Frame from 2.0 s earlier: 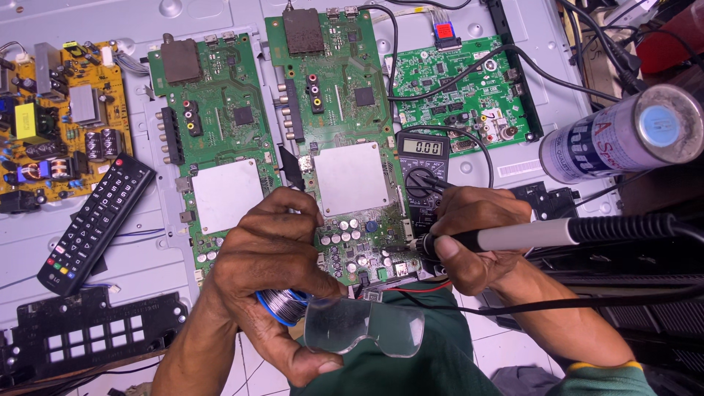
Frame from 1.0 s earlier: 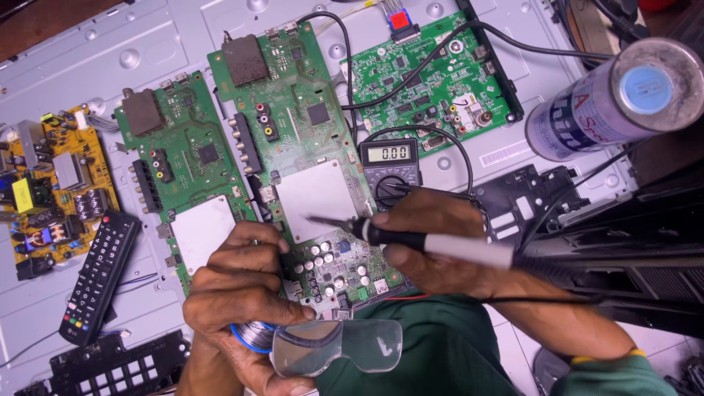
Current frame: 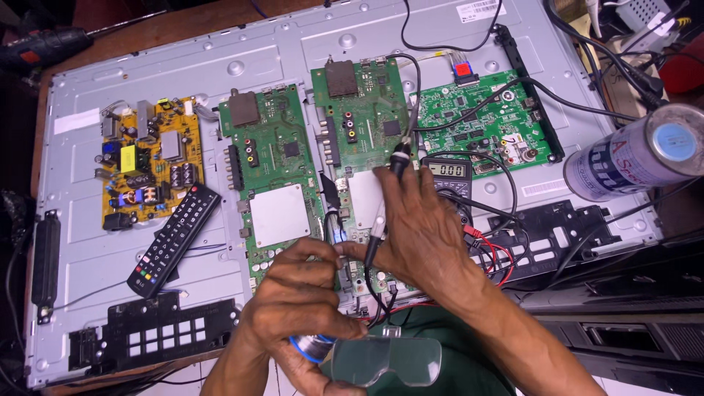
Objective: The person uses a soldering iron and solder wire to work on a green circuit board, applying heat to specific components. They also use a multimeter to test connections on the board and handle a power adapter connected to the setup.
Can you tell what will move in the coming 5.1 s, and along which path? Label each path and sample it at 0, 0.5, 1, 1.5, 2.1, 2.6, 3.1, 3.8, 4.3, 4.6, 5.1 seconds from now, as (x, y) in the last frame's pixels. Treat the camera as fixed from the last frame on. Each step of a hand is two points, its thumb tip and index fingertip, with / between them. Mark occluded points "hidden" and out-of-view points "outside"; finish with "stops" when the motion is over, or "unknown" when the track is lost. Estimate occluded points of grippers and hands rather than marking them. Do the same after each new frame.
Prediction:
black and white soldering iron: (385, 207) (377, 185) (348, 199) (312, 235) (478, 228) (504, 244) (532, 245) (538, 236) (540, 233) (549, 239) (517, 243)
blue solder wire spool: (311, 346) (293, 316) (204, 360) (272, 342) (335, 275) (347, 266) (358, 261) (366, 253) (357, 261) (359, 261) (357, 269)
clear magnifier lens: (385, 360) (361, 318) (299, 349) (366, 344) (413, 279) (418, 268) (429, 278) (422, 267) (418, 261) (420, 260) (423, 269)
long green circuit board with silver plate: (368, 176) (366, 171) (303, 173) (286, 238) (314, 216) (314, 211) (312, 211) (313, 208) (315, 207) (314, 205) (309, 216)
left hand: (357, 369)/(361, 333) (347, 352)/(337, 298) (265, 393)/(259, 326) (339, 379)/(331, 316) (351, 283)/(377, 264) (368, 250)/(379, 259) (371, 266)/(385, 284) (398, 257)/(385, 271) (380, 245)/(383, 259) (375, 250)/(390, 265) (389, 260)/(389, 262)
right hand: (339, 253)/(381, 169) (334, 227)/(374, 154) (331, 266)/(321, 167) (342, 290)/(285, 224) (471, 236)/(447, 203) (462, 230)/(474, 208) (497, 242)/(500, 232) (502, 238)/(506, 229) (506, 235)/(506, 226) (514, 244)/(514, 234) (480, 240)/(473, 233)

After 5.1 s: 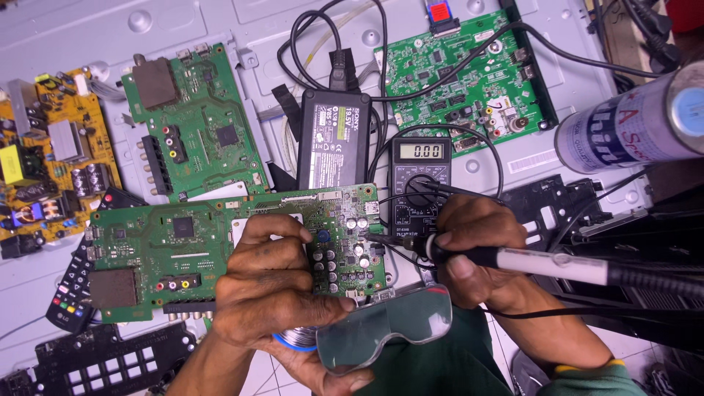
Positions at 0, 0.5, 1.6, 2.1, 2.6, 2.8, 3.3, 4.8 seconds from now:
black and white soldering iron: (500, 259) (491, 254) (485, 247) (487, 246) (495, 247) stops
blue solder wire spool: (297, 338) (304, 334) (303, 330) (301, 324) (303, 307) (302, 293) (295, 285) (292, 294)
clear magnifier lens: (385, 326) (392, 323) (395, 323) (393, 315) (391, 296) (391, 285) (381, 275) (375, 280)
long green circuit board with silver plate: (235, 253) (242, 261) (240, 256) (242, 253) (244, 229) (244, 216) (245, 207) (234, 214)
left hand: (338, 323)/(343, 312) (365, 370)/(351, 306) (367, 366)/(352, 303) (366, 359)/(348, 297) (355, 315)/(352, 281) (331, 298)/(347, 277) (332, 257)/(342, 270) (301, 299)/(334, 286)
right hand: (457, 255)/(448, 243) (447, 250)/(440, 236) (441, 245)/(435, 234) (445, 244)/(438, 234) (456, 249)/(441, 237) (459, 251)/(442, 239) (462, 248)/(448, 238) (462, 254)/(451, 237)

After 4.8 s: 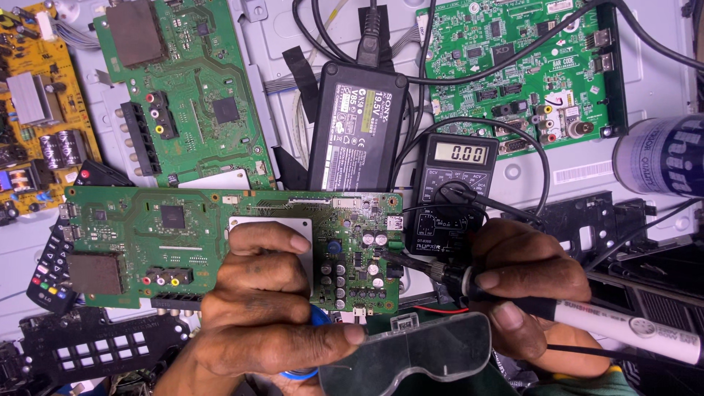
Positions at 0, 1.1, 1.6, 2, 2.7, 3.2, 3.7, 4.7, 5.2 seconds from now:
black and white soldering iron: (557, 310) (541, 305) (533, 303) (532, 305) (525, 306) (528, 310) (523, 309) (610, 268) (584, 225)
blue solder wire spool: (303, 363) (300, 389) outside (299, 395) outside (301, 373) (299, 379) (298, 393) (284, 371)
clear magnifier lens: (407, 354) (404, 381) outside (414, 390) (416, 391) (410, 366) (408, 370) (413, 386) (399, 350)
left hand: (315, 385)/(352, 344) outside/(357, 358) outside/(378, 370) outside/(375, 363) outside/(378, 366) outside/(358, 344) outside/(357, 347) outside/(357, 351) outside/(336, 327)
right hand: (506, 308)/(494, 284) (491, 296)/(480, 277) (476, 300)/(467, 277) (478, 300)/(462, 278) (473, 299)/(458, 277) (482, 300)/(466, 280) (474, 299)/(463, 279) (557, 264)/(549, 231) (519, 203)/(540, 182)

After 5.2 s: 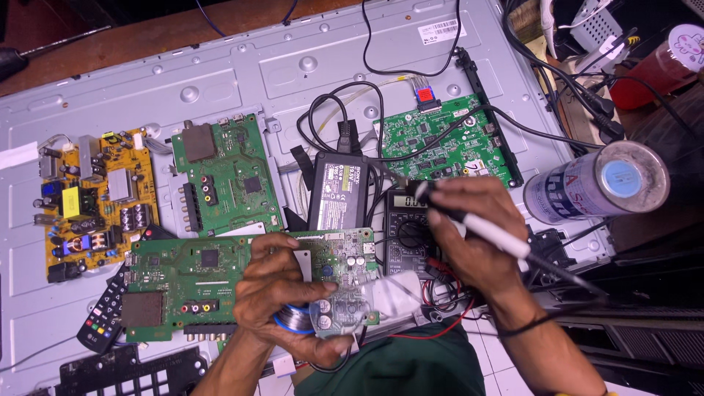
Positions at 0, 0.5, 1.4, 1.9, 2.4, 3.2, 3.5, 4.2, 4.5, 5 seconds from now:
black and white soldering iron: (468, 220) (341, 148) (313, 144) (315, 151) (321, 160) (320, 141) (422, 187) (498, 271) (494, 274) (491, 276)
blue solder wire spool: (294, 318) (283, 321) (271, 313) (275, 308) (265, 301) (274, 304) (284, 323) (301, 329) (325, 323) (322, 326)
clear magnifier lens: (366, 303) (357, 298) (340, 280) (339, 270) (332, 261) (340, 268) (357, 315) (363, 317) (384, 309) (384, 320)
left hand: (347, 341)/(326, 293) (341, 336)/(316, 286) (329, 324)/(299, 277) (339, 310)/(301, 270) (261, 293)/(305, 266) (335, 307)/(303, 265) (332, 346)/(325, 298) (340, 347)/(330, 309) (338, 326)/(356, 310) (349, 303)/(354, 313)
right hand: (431, 212)/(439, 199) (325, 154)/(304, 139) (293, 150)/(293, 131) (306, 148)/(283, 139) (311, 160)/(289, 153) (300, 149)/(300, 128) (413, 195)/(401, 167) (470, 276)/(468, 263) (469, 280)/(468, 268) (464, 283)/(464, 271)

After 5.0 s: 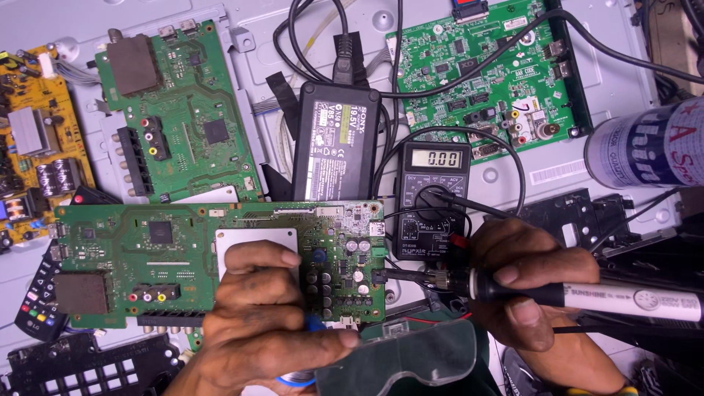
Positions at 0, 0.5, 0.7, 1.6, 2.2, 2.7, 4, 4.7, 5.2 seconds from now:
black and white soldering iron: (564, 295) (549, 307) (543, 309) (543, 298) (549, 308) (523, 312) (509, 308) (507, 313) (506, 317)
blue solder wire spool: (301, 369) (270, 380) (269, 375) (302, 388) (298, 361) (287, 367) stops
clear magnifier lens: (396, 358) (371, 372) (366, 363) (413, 382) outside outside outside stops
long green circuit board with silver plate: (218, 264) (216, 266) (217, 262) (219, 267) (212, 267) (209, 270) stops
left hand: (344, 329)/(350, 344) (282, 365)/(311, 354) (273, 363)/(308, 349) (311, 368)/(354, 362) (303, 381)/outside (279, 390)/outside outside outside outside
right hand: (519, 303)/(515, 278) (497, 310)/(487, 287) (497, 306)/(495, 287) (502, 297)/(490, 278) (500, 309)/(504, 287) (476, 310)/(470, 292) (463, 306)/(457, 284) (464, 310)/(457, 288) (465, 313)/(458, 292)

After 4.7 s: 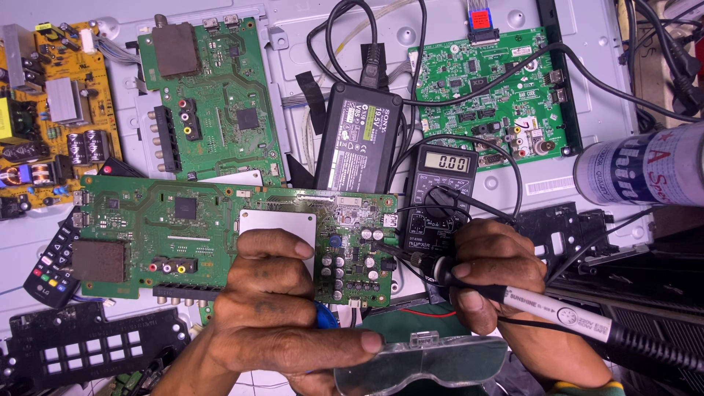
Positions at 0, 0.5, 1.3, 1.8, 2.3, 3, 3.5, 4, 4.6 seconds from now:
black and white soldering iron: (506, 296) (506, 298) (503, 311) (506, 317) (506, 318) (501, 317) (499, 317) (505, 322) (506, 321)
blue solder wire spool: (326, 319) (327, 318) (328, 315) (327, 316) (339, 312) (346, 309) (343, 312) (344, 309) (350, 303)
clear magnifier lens: (420, 363) (422, 361) (424, 360) (424, 360) (432, 356) (436, 356) (438, 357) (437, 354) (437, 349)
long green circuit board with silver plate: (235, 242) (237, 242) (239, 243) (241, 245) (257, 243) (269, 242) (261, 244) (265, 242) (277, 237)
left hand: (334, 378)/(375, 354) (325, 372)/(376, 351) (334, 381)/(377, 346) (334, 387)/(374, 344) (343, 384)/(377, 339) (355, 376)/(378, 334) (350, 360)/(384, 337) (349, 365)/(383, 335) (352, 371)/(381, 331)
right hand: (468, 292)/(461, 274) (470, 293)/(463, 276) (457, 304)/(464, 285) (466, 304)/(467, 292) (466, 303)/(466, 293) (459, 303)/(458, 291) (459, 301)/(457, 289) (465, 306)/(463, 296) (467, 306)/(464, 295)

